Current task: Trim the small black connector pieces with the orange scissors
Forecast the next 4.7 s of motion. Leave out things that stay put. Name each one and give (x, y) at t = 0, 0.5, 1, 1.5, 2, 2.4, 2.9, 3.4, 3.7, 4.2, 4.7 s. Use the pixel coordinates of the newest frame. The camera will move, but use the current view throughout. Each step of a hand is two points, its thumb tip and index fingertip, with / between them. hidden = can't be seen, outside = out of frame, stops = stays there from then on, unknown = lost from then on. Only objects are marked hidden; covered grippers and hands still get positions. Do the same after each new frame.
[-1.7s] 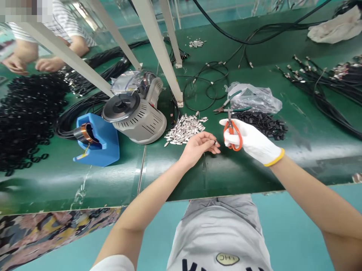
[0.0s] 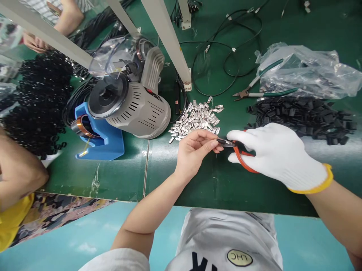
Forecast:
orange-handled scissors: (239, 152) (238, 153) (238, 155) (238, 156) (242, 155) (241, 155) (241, 155) (240, 158) stops
small connector piece: (219, 141) (220, 141) (221, 143) (224, 145) (224, 143) (223, 143) (223, 144) (224, 147) stops
left hand: (220, 142)/(215, 139) (220, 144)/(217, 139) (222, 146)/(216, 144) (225, 146)/(219, 144) (224, 146)/(219, 143) (226, 147)/(219, 143) (226, 147)/(219, 142) (228, 151)/(216, 141) (227, 152)/(216, 140) (228, 152)/(217, 141) (229, 154)/(216, 139)
right hand: (236, 153)/(236, 141) (232, 154)/(235, 141) (230, 157)/(239, 150) (229, 159)/(242, 154) (232, 157)/(245, 152) (232, 156)/(246, 153) (230, 157)/(242, 152) (227, 161)/(238, 153) (227, 161)/(239, 156) (226, 161)/(243, 159) (226, 164)/(244, 160)

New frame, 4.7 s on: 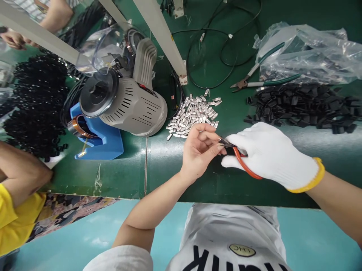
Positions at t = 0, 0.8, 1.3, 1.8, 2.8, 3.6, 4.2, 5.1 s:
orange-handled scissors: (238, 154) (237, 154) (238, 153) (240, 152) (240, 154) (240, 156) (242, 158) (244, 161)
small connector piece: (221, 142) (220, 141) (220, 140) (224, 142) (225, 143) (225, 146) (227, 149) (229, 151)
left hand: (226, 148)/(212, 133) (224, 145)/(212, 133) (223, 144)/(215, 134) (225, 146)/(229, 144) (229, 147)/(229, 148) (227, 150)/(228, 152) (230, 156)/(227, 158) (233, 156)/(229, 159)
right hand: (224, 159)/(243, 154) (225, 157)/(245, 154) (227, 155)/(247, 153) (232, 152)/(249, 152) (229, 155)/(246, 155) (227, 158)/(245, 155) (228, 163)/(248, 157) (229, 168)/(248, 158)

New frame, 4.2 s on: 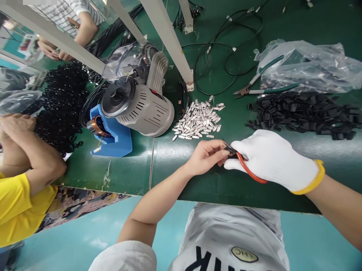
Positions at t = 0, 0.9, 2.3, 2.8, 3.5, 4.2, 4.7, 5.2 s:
left hand: (230, 155)/(228, 158) (232, 155)/(229, 158) (228, 149)/(224, 148) stops

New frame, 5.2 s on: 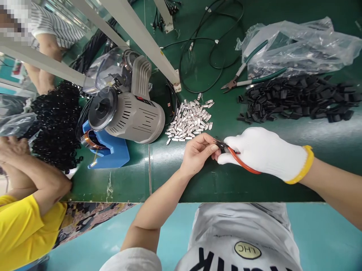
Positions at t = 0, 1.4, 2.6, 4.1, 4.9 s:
orange-handled scissors: (234, 154) (240, 148) hidden (298, 96) (319, 94)
left hand: (218, 146)/(214, 146) (224, 151)/(220, 152) (199, 116)/(202, 118) (211, 157)/(214, 156) (260, 172)/(225, 138)
right hand: (218, 159)/(238, 152) (227, 149)/(220, 140) unknown

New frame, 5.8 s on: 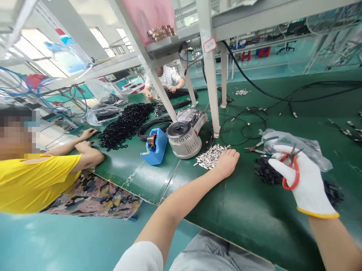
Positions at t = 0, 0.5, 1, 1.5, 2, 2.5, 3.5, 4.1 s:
orange-handled scissors: (291, 165) (258, 174) (256, 175) (252, 179) (246, 186) (246, 187) (252, 189) (248, 192)
left hand: (234, 159)/(236, 159) (245, 165)/(243, 167) (233, 166)/(233, 167) (236, 172)/(235, 172) (230, 167)/(230, 165) (232, 170)/(232, 169) stops
right hand: (271, 162)/(277, 149) (246, 169)/(245, 156) (242, 170)/(243, 161) (245, 176)/(242, 169) (234, 181)/(242, 179) (236, 185)/(248, 188) (243, 191)/(239, 197) (238, 190)/(250, 195)

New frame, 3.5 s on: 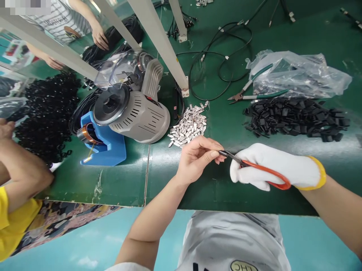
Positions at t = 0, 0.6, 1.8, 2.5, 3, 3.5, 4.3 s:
orange-handled scissors: (255, 168) (247, 166) (237, 165) (244, 167) (257, 168) (270, 140) (275, 130)
small connector piece: (222, 153) (224, 152) (220, 148) (222, 149) (224, 148) (194, 125) hidden
left hand: (218, 155)/(216, 152) (221, 153)/(220, 147) (218, 142)/(217, 157) (218, 143)/(218, 155) (218, 147)/(217, 156) (199, 131)/(193, 144) (205, 136)/(205, 131)
right hand: (242, 176)/(237, 185) (233, 168)/(249, 169) (229, 161)/(244, 163) (224, 164)/(244, 174) (236, 156)/(232, 178) (253, 135)/(267, 139) (279, 130)/(285, 107)

